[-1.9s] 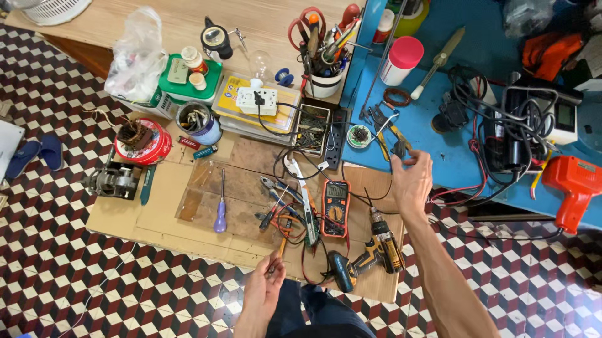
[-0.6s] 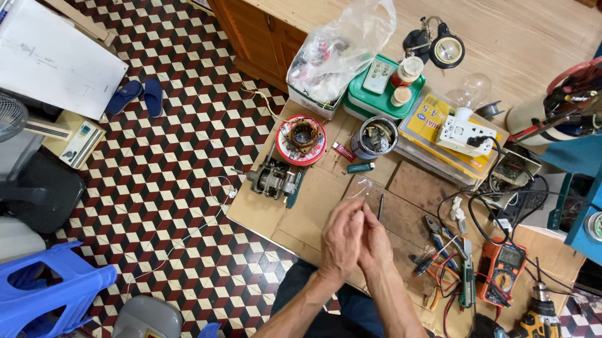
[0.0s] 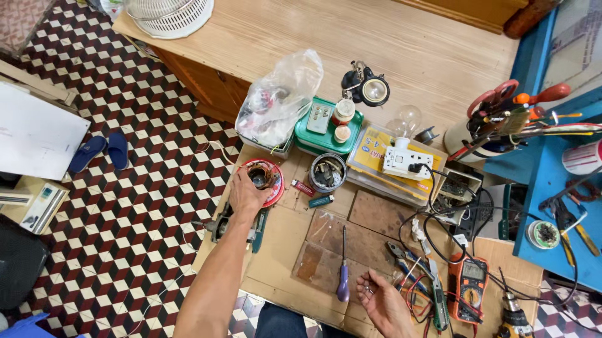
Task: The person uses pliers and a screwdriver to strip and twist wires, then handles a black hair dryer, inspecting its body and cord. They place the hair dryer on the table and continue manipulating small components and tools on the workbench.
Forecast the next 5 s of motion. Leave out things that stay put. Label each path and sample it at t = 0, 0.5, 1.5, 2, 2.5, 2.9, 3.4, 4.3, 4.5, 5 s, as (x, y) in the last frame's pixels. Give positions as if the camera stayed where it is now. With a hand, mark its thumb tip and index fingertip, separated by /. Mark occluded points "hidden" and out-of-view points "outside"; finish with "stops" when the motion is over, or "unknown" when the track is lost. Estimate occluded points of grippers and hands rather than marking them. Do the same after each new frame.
copper-wound motor stator: (260, 176) (252, 178) (278, 123) stops
handful of small screws: (369, 287) (345, 276) hidden hidden hidden hidden hidden hidden hidden hidden
left hand: (273, 190)/(246, 167) (263, 185)/(236, 160) (239, 182)/(235, 179) (245, 186)/(242, 190) (284, 186)/(284, 185) (329, 177)/(328, 178) (318, 173)/(319, 174) (332, 171)/(334, 162) (317, 174)/(312, 169) (321, 176)/(321, 165)
right hand: (374, 271)/(366, 277) (353, 259)/(344, 265) (275, 210)/(271, 211) (273, 213)/(269, 215) (290, 223)/(285, 223) (326, 250)/(321, 249) (339, 251)/(334, 250) (347, 255)/(340, 252) stops

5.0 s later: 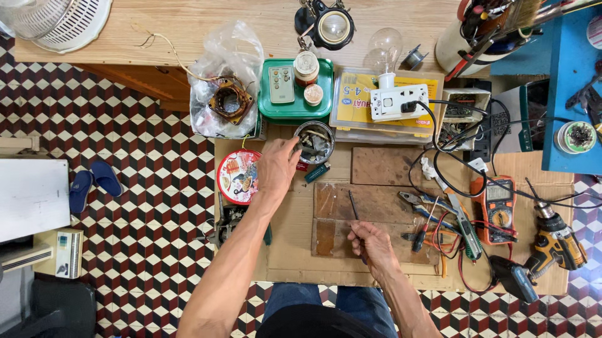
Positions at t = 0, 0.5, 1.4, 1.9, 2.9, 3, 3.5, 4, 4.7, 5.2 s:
round red patterned tin lid: (243, 177) (243, 177) (243, 177) (243, 177) (243, 177) (243, 177) (243, 181) (236, 181) (224, 181) (239, 184)
left hand: (300, 153)/(296, 139) (303, 149)/(300, 146) (269, 190)/(268, 183) (231, 201)/(227, 194) (253, 209)/(254, 201) (245, 206)/(248, 197) (235, 170)/(219, 162) (231, 164)/(214, 166) (192, 169)/(203, 168) (214, 162)/(221, 167)
right hand: (355, 225)/(350, 225) (357, 228)/(352, 229) (341, 226)/(337, 226) (293, 228)/(289, 229) (268, 196)/(261, 199) (266, 196)/(258, 200) (280, 190)/(276, 190) (272, 183)/(268, 185) (259, 171)/(263, 175) (298, 177)/(298, 166)

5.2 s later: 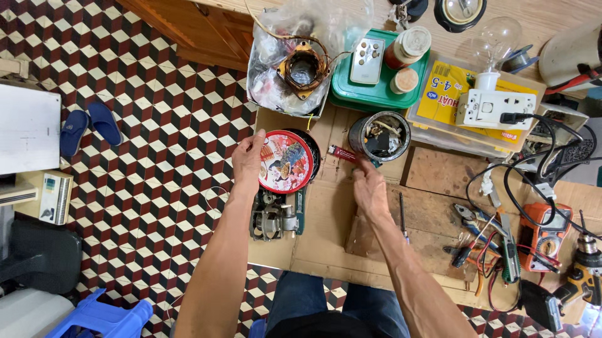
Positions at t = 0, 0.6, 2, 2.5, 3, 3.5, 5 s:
handful of small screws: hidden hidden (330, 211) (336, 200) (336, 209) (335, 217) (337, 203)
left hand: (261, 132)/(264, 138) (313, 174)/(310, 169) (330, 200)/(330, 195) (334, 203)/(332, 190) (334, 206)/(332, 202) (332, 204)/(336, 202) (328, 192)/(336, 187)
right hand: (358, 168)/(357, 153) (352, 180)/(354, 175) (336, 179)/(341, 179) (345, 190)/(343, 197) (354, 185)/(350, 186) (350, 162)/(351, 159) (347, 181)/(347, 178)

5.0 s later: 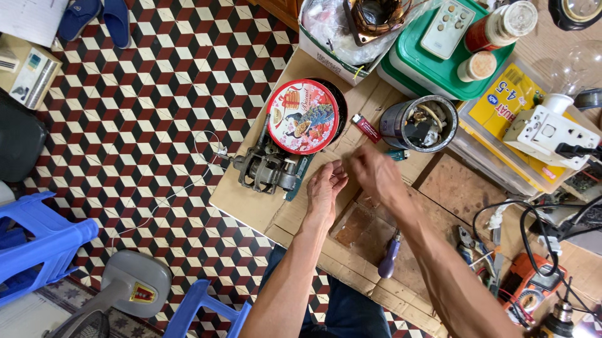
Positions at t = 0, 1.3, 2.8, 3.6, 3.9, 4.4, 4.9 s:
left hand: (329, 165)/(338, 163) (316, 167)/(328, 163) (334, 169)/(342, 169) (299, 99)/(301, 84) (282, 76)/(295, 71) (285, 63)/(316, 70) (291, 70)/(321, 59)
right hand: (355, 160)/(355, 157) (339, 162)/(337, 160) (351, 107)/(354, 105) (367, 113)/(353, 114) (356, 91)/(342, 97) (366, 101)/(342, 99) (361, 109)/(340, 99)

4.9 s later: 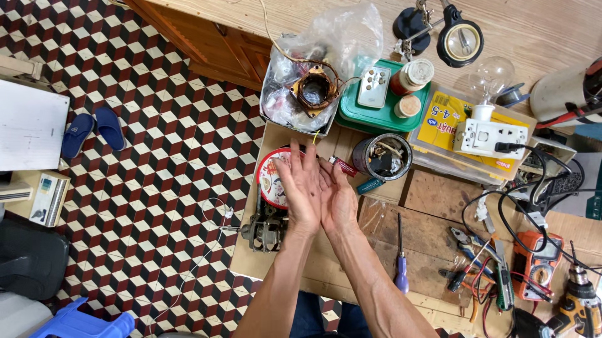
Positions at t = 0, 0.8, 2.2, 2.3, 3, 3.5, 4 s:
round red patterned tin lid: (284, 178) (287, 179) (309, 181) stops
purple-handled screwdriver: (401, 263) (401, 263) (503, 324) (513, 329) outside outside outside
orange multimeter: (537, 266) (537, 266) (537, 266) (537, 266) (537, 266) (558, 275) (588, 287)
blue-handled pliers: (468, 246) (468, 246) (468, 246) (468, 246) (518, 259) (574, 276) (574, 276)
left hand: (273, 163)/(295, 140) (259, 170)/(250, 167) (379, 230)/(368, 215) (408, 264)/(400, 250) (539, 281)/(498, 258) outside/(588, 275) (488, 309)/(484, 295)
right hand: (338, 167)/(320, 161) (334, 166)/(330, 161) (422, 288)/(444, 286) (424, 288)/(437, 286) (498, 310)/(505, 306) (543, 325)/(550, 320) (585, 335)/outside

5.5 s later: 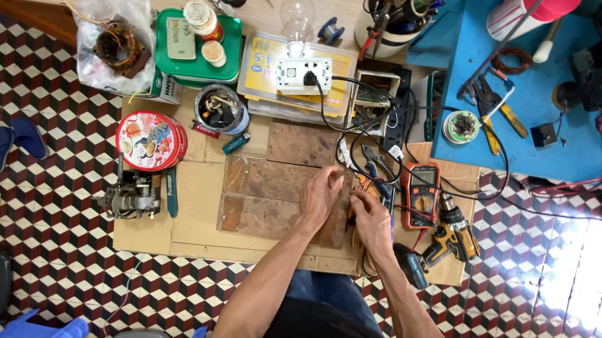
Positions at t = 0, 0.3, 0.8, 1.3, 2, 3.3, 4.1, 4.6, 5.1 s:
crumpled white tissue: (344, 153) (340, 148) (346, 216) (314, 217) (267, 219) hidden (291, 218) (300, 139) (314, 126)
left hand: (342, 180)/(338, 170) (347, 156)/(343, 150) (280, 229)/(312, 212) (255, 264)/(304, 239) (261, 211)/(269, 220) (262, 208)/(280, 190) (293, 235)/(296, 213) (302, 146)/(300, 146) (293, 159)/(286, 154)
right hand: (354, 198)/(353, 195) (360, 224)/(358, 218) (351, 212)/(345, 194) (289, 239)/(297, 209) (311, 234)/(288, 199) (275, 203)/(272, 202) (300, 225)/(290, 229) (418, 212)/(429, 190) outside

